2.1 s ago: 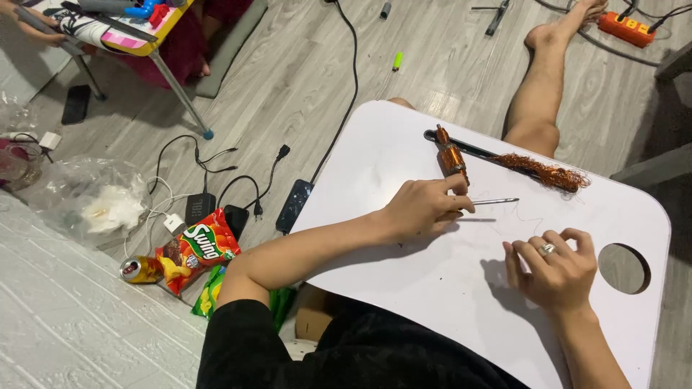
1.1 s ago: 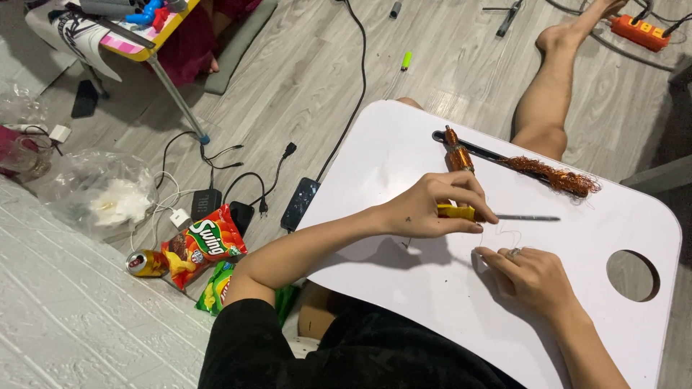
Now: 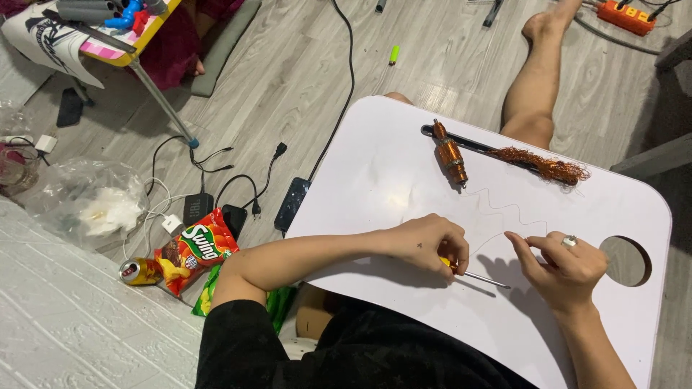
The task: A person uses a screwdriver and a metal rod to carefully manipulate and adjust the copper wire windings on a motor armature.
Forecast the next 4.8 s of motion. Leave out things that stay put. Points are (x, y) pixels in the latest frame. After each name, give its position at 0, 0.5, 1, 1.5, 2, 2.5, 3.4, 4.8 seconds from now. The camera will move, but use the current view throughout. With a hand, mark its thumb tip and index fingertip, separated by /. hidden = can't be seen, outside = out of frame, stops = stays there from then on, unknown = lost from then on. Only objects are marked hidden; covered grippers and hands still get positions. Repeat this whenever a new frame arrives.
yellow and red screwdriver: (452, 267) (452, 266) (460, 223) (468, 209) (466, 276) (464, 245) (471, 229) (475, 229)
thin copper wire strand: (505, 232) (508, 232) (528, 229) (491, 251) (503, 239) (520, 242) (490, 244) (490, 248)
left hand: (447, 282)/(452, 276) (447, 279)/(450, 273) (464, 230)/(472, 229) (471, 223)/(479, 210) (465, 290)/(487, 250) (465, 258)/(464, 246) (472, 242)/(482, 233) (477, 235)/(480, 229)
right hand: (514, 233)/(527, 246) (516, 234)/(526, 250) (535, 230)/(541, 251) (496, 263)/(491, 269) (505, 242)/(508, 251) (524, 239)/(530, 257) (493, 254)/(492, 247) (498, 252)/(495, 254)

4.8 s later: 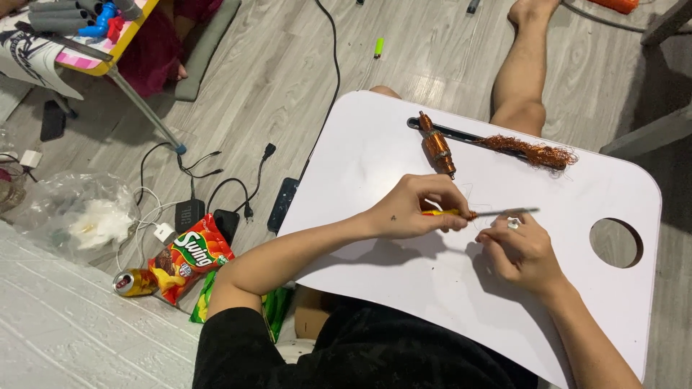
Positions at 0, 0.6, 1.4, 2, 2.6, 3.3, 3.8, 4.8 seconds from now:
yellow and red screwdriver: (461, 215) (458, 273) (453, 237) (460, 208) (456, 270) (447, 206) (457, 267) (446, 271)
thin copper wire strand: (478, 233) (486, 228) (494, 225) (476, 228) (491, 208) (488, 229) (485, 230) (507, 244)
left hand: (462, 221)/(465, 215) (454, 289)/(461, 283) (459, 251)/(453, 242) (461, 223)/(464, 216) (449, 285)/(457, 269) (453, 216)/(449, 206) (461, 279)/(464, 268) (447, 285)/(461, 270)
right hand: (487, 236)/(485, 238) (493, 230)/(492, 233) (503, 219)/(516, 237) (490, 235)/(481, 237) (484, 227)/(495, 236) (493, 229)/(497, 238) (491, 232)/(487, 233) (514, 223)/(534, 252)

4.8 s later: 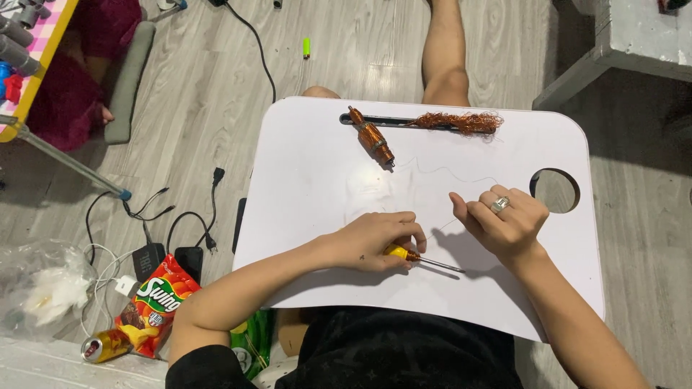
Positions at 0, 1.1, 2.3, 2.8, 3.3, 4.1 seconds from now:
yellow and red screwdriver: (404, 254) (407, 243) (409, 218) (414, 210) (418, 237) (404, 210)
thin copper wire strand: (454, 216) (438, 207) (415, 182) (417, 175) (433, 198) (428, 185)
left hand: (407, 267)/(417, 250) (409, 247)/(419, 199) (403, 230)/(416, 226) (407, 219)/(421, 213) (406, 247)/(417, 228) (396, 220)/(405, 215)
right hand: (456, 194)/(481, 218) (436, 203)/(452, 210) (446, 221)/(430, 214) (437, 212)/(426, 207) (440, 207)/(451, 207) (427, 207)/(449, 218)

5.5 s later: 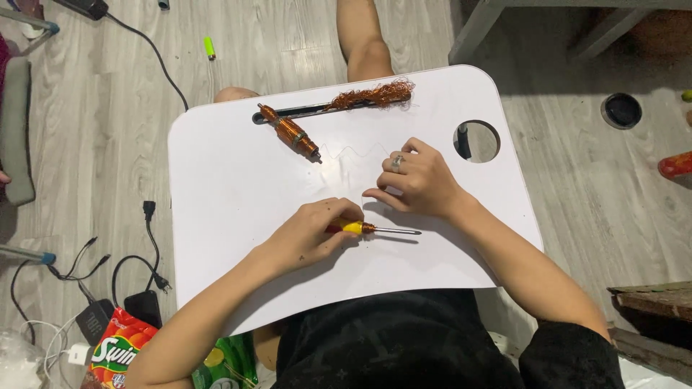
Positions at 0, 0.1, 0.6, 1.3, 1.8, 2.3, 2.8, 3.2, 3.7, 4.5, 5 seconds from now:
yellow and red screwdriver: (360, 228) (358, 226) (333, 190) (353, 221) (349, 229) (303, 186) (325, 205) (350, 242) (323, 202) (357, 245) (323, 202)
thin copper wire strand: (373, 153) (369, 182) (366, 187) (368, 178) (374, 155) (361, 192) (363, 184) (361, 192) (359, 194) (361, 191) (376, 162)
left hand: (357, 234)/(362, 214) (356, 233)/(360, 207) (334, 196)/(339, 188) (352, 231)/(350, 201) (356, 237)/(359, 217) (311, 193)/(309, 189) (327, 213)/(321, 179) (346, 255)/(351, 189) (327, 208)/(337, 201) (354, 252)/(339, 173) (332, 209)/(330, 199)
right hand: (365, 185)/(388, 185) (369, 187)/(398, 187) (370, 184)/(394, 185) (377, 169)/(375, 172) (364, 188)/(395, 192) (367, 188)/(375, 192) (371, 182)/(379, 188) (365, 185)/(381, 185) (361, 188)/(390, 192) (363, 190)/(379, 195) (366, 189)/(399, 197)

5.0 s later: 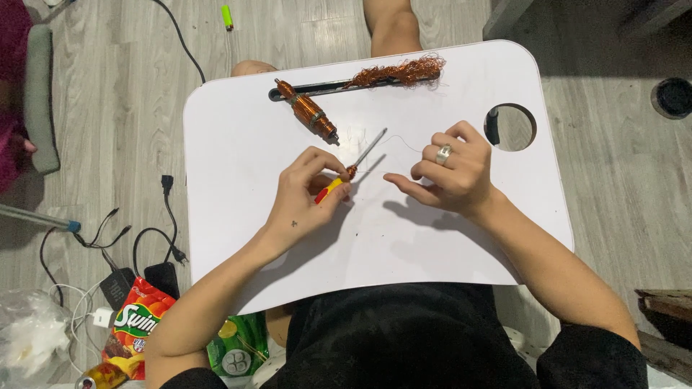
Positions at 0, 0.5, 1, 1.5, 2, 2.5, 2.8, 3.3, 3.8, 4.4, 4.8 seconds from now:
yellow and red screwdriver: (341, 180) (355, 189) (364, 221) (339, 165) (364, 209) (364, 211) (339, 170) (352, 191) (313, 157) (360, 215) (366, 223)
thin copper wire strand: (400, 140) (382, 179) (391, 143) (375, 179) (382, 166) (389, 141) (387, 187) (372, 168) (375, 180) (379, 173) (376, 185)
left hand: (350, 188)/(348, 178) (349, 197)/(350, 169) (372, 235)/(374, 211) (341, 169)/(349, 163) (362, 214)/(365, 185) (367, 221)/(365, 204) (343, 174)/(341, 164) (350, 197)/(351, 177) (327, 161)/(316, 139) (364, 231)/(370, 196) (365, 236)/(370, 189)
right hand: (387, 168)/(422, 179) (389, 181)/(410, 195) (380, 173)/(417, 178) (379, 183)/(386, 187) (391, 157)/(394, 166) (384, 170)/(418, 181) (390, 184)/(417, 194) (376, 174)/(404, 190) (373, 181)/(396, 190) (382, 168)/(409, 186) (382, 174)/(418, 182)

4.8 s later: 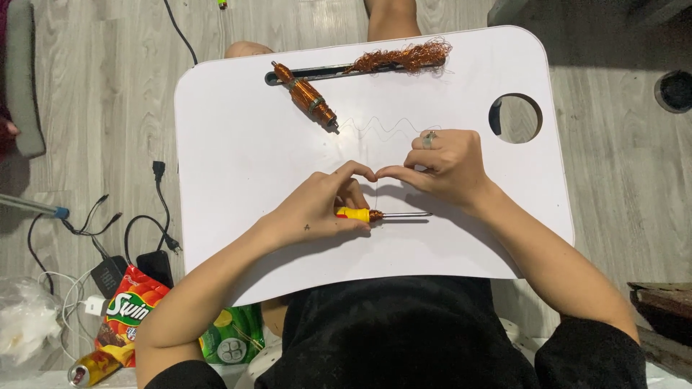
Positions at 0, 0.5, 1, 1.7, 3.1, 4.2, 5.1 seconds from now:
yellow and red screwdriver: (367, 215) (368, 219) (333, 151) (310, 139) (344, 207) (312, 137) (343, 188)
thin copper wire strand: (377, 176) (394, 132) (386, 188) (386, 175) (393, 154) (373, 174) (396, 168)
left hand: (365, 228)/(371, 179) (369, 240)/(369, 210) (340, 154)/(338, 142) (320, 145)/(309, 125) (337, 220)/(348, 170) (312, 140)/(322, 121) (347, 194)/(355, 182)
right hand: (383, 165)/(421, 173) (378, 170)/(415, 180) (387, 188)/(406, 194) (388, 170)/(404, 180) (407, 147)/(405, 155) (384, 168)/(374, 172) (404, 162)/(408, 162)

